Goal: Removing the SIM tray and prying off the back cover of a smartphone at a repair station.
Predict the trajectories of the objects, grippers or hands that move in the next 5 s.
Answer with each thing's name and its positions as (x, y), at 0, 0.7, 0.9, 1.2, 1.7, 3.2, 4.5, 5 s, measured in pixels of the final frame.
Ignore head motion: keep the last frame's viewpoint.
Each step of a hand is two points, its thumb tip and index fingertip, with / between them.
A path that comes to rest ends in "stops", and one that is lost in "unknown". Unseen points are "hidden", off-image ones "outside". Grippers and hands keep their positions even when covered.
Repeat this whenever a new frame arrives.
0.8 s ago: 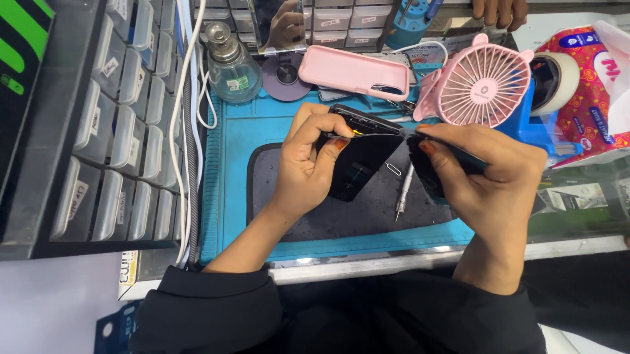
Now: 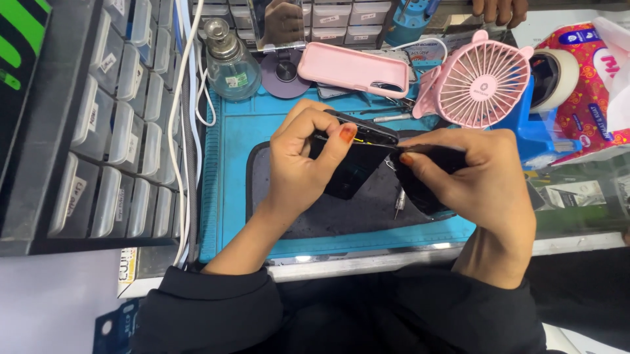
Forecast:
thin black flat panel: (429, 174) (422, 182) (420, 182) (419, 185) (417, 189) (416, 190) (418, 192) (416, 195)
left hand: (350, 128)/(337, 146) (346, 137)/(349, 138) (343, 138)/(343, 153) (340, 146)/(344, 153) (337, 151)/(346, 158) (331, 156)/(346, 162) (349, 154)/(359, 164) (349, 161)/(360, 169)
right hand: (405, 155)/(403, 143) (398, 161)/(397, 149) (392, 162)/(395, 154) (390, 166)/(390, 158) (392, 167)/(392, 161) (391, 170)/(393, 166) stops

